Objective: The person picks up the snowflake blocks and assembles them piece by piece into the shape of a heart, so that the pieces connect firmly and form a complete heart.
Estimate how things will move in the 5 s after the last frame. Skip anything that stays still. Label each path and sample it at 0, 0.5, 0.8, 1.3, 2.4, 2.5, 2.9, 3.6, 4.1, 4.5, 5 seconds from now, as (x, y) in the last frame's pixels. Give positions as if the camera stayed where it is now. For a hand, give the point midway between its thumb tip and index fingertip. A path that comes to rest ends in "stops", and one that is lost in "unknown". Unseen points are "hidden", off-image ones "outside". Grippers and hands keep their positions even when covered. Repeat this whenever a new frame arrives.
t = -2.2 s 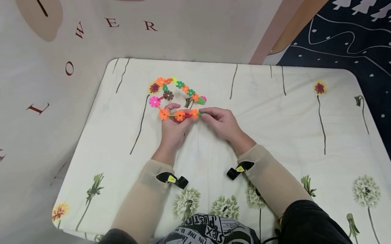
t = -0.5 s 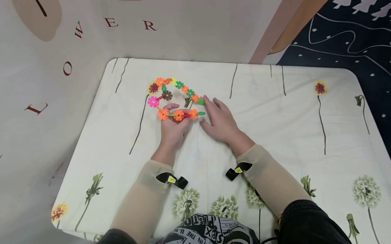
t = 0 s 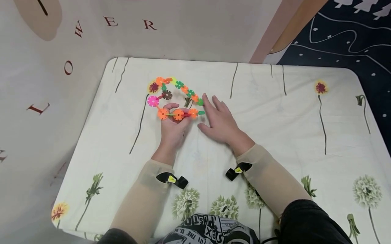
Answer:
pink snowflake block: (207, 106) (212, 114) (214, 114) (212, 106) (206, 110) (206, 110) (205, 110) (204, 113) (203, 116) (203, 115) (203, 113)
left hand: (179, 110) (179, 110) (179, 111) (178, 110) (177, 110) (177, 110) (177, 110) (178, 111) (178, 112) (177, 109) (187, 111)
right hand: (196, 108) (202, 107) (208, 114) (204, 106) (200, 107) (200, 107) (198, 109) (198, 110) (197, 112) (194, 112) (194, 113)

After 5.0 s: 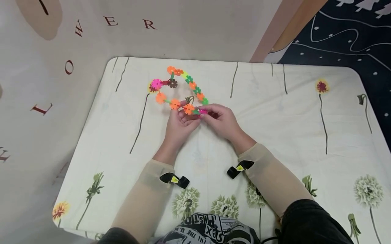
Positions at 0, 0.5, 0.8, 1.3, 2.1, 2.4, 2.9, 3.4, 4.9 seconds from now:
multicolored snowflake block heart: (180, 92) (183, 90) (185, 89) (188, 89) (193, 92) (194, 88) (195, 89) (196, 89) (200, 89)
left hand: (187, 111) (187, 110) (187, 110) (188, 109) (189, 109) (188, 110) (188, 113) (187, 113) (185, 118)
right hand: (194, 113) (195, 114) (204, 104) (208, 97) (202, 106) (205, 106) (205, 106) (205, 106) (203, 110)

